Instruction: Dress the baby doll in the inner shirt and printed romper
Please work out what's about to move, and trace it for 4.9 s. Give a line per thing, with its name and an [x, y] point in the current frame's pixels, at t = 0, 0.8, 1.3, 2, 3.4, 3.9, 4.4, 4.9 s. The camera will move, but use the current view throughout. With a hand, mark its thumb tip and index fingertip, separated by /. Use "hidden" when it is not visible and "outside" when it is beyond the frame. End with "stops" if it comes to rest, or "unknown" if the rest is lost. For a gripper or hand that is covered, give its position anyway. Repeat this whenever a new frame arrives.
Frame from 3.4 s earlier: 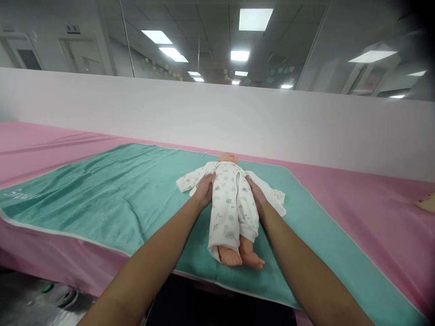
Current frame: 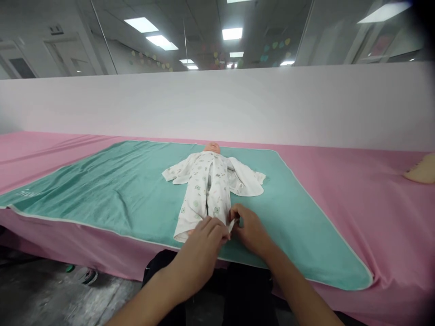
white printed baby pants: [207, 194] [202, 200] [203, 195] [205, 198] [205, 203] stops
white printed baby shirt: [237, 176] [237, 176] [237, 176] [237, 176] [231, 172] [230, 172] [218, 158] [202, 162]
left hand: [220, 236]/[228, 242] [198, 169]/[203, 167] [193, 163]/[195, 158] [191, 165]/[195, 163] [186, 164]/[186, 164] [186, 155]/[187, 158] [186, 155]/[192, 157] [179, 150]/[185, 149]
right hand: [236, 224]/[234, 223] [222, 176]/[219, 172] [211, 154]/[212, 155] [219, 157]/[219, 159] [237, 173]/[244, 177] [243, 172]/[251, 177] [224, 149]/[226, 152] [215, 163]/[218, 170]

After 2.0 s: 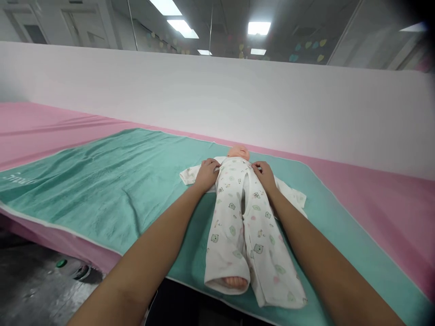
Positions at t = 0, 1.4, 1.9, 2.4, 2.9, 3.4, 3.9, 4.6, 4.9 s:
white printed baby shirt: [280, 191] [269, 188] [268, 187] [264, 170] [242, 173] [215, 170] [224, 174] [237, 172] [242, 177]
left hand: [217, 170]/[222, 168] [212, 168]/[211, 168] [217, 159]/[217, 162] [222, 160]/[227, 164] [215, 153]/[220, 152] [206, 152]/[212, 150] [220, 160]/[224, 156] [225, 169]/[228, 164] [243, 176]/[246, 167]
right hand: [253, 166]/[251, 167] [275, 189]/[282, 195] [281, 189]/[290, 196] [275, 160]/[273, 164] [261, 177]/[260, 186] [222, 163]/[229, 163] [224, 162]/[227, 162] [254, 159]/[249, 157] [251, 168]/[245, 166]

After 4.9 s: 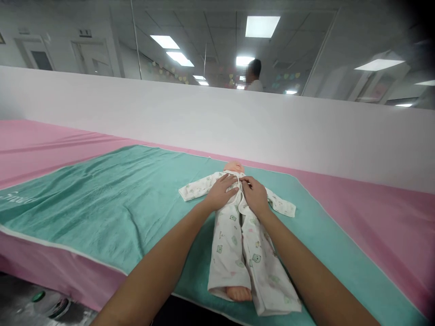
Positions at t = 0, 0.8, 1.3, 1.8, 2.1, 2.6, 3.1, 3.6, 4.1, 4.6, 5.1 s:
white printed baby pants: [243, 244] [243, 244] [243, 244] [246, 233] [245, 260] [245, 260] [245, 260] [247, 263] [249, 264] [245, 261] [240, 263]
white printed baby shirt: [238, 190] [235, 190] [240, 190] [245, 184] [245, 188] [244, 194] [242, 194] [245, 198] [249, 199] [250, 199] [245, 198]
left hand: [239, 189]/[240, 181] [213, 189]/[219, 188] [225, 202]/[222, 195] [229, 197]/[225, 192] [217, 202]/[217, 200] [228, 204]/[229, 202] [236, 220]/[232, 221] [253, 303]/[255, 287] outside [245, 310]/[256, 303] outside
right hand: [245, 181]/[239, 180] [250, 179]/[250, 176] [265, 223]/[258, 210] [254, 215]/[249, 208] [256, 214]/[250, 212] [267, 234]/[277, 241] [255, 214]/[251, 218] [255, 217]/[256, 225] [257, 221]/[262, 229] [257, 221]/[261, 228] [255, 220]/[258, 228]

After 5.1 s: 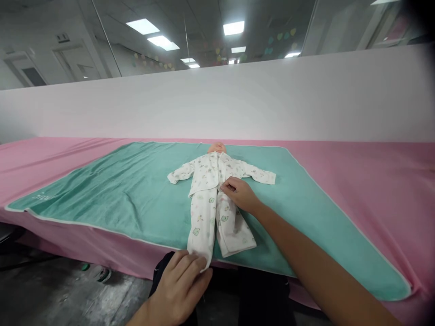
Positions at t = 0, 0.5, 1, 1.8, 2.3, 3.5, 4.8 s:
left hand: [204, 271]/[211, 273] [230, 255]/[239, 249] [225, 251]/[233, 248] [218, 152]/[217, 154] [212, 148]/[209, 151] [216, 148]/[212, 151] [213, 152]/[215, 151]
right hand: [224, 186]/[228, 193] [223, 186]/[227, 192] [225, 182]/[228, 187] [220, 157]/[223, 158] [221, 145]/[222, 152] [217, 146]/[219, 151] [215, 153]/[216, 152]

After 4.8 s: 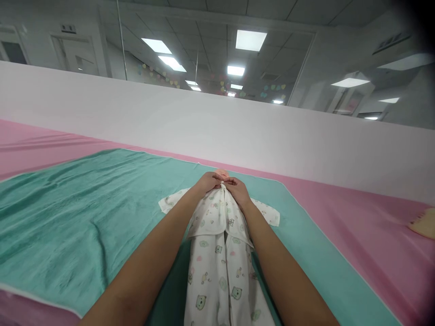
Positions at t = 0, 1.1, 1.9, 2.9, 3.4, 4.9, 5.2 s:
left hand: [222, 182]/[223, 181] [218, 185]/[223, 186] [219, 187]/[223, 184] [217, 188]/[221, 183] [216, 190]/[223, 185] [222, 191]/[225, 194] [223, 196]/[222, 194]
right hand: [224, 184]/[224, 181] [226, 198]/[220, 195] [226, 196]/[223, 196] [226, 196]/[222, 193] [229, 202]/[228, 201] [230, 193]/[227, 194] [229, 194]/[226, 195]

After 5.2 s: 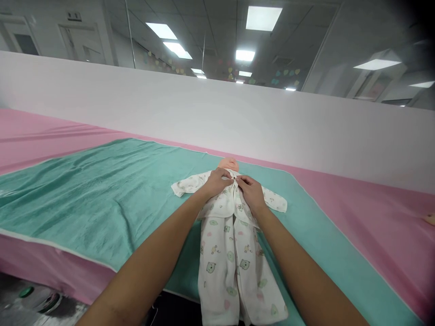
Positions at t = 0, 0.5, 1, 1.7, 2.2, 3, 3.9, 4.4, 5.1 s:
left hand: [233, 181]/[231, 179] [232, 177]/[232, 180] [232, 177]/[234, 178] [233, 177]/[232, 175] [229, 179]/[230, 174] [229, 178]/[233, 178] [236, 189]/[234, 193] stops
right hand: [239, 178]/[235, 180] [238, 179]/[235, 180] [238, 179]/[236, 180] [234, 182]/[233, 183] [235, 182]/[235, 179] [238, 184]/[233, 180] [241, 189]/[241, 194] [240, 189]/[239, 194] [237, 194]/[238, 192]

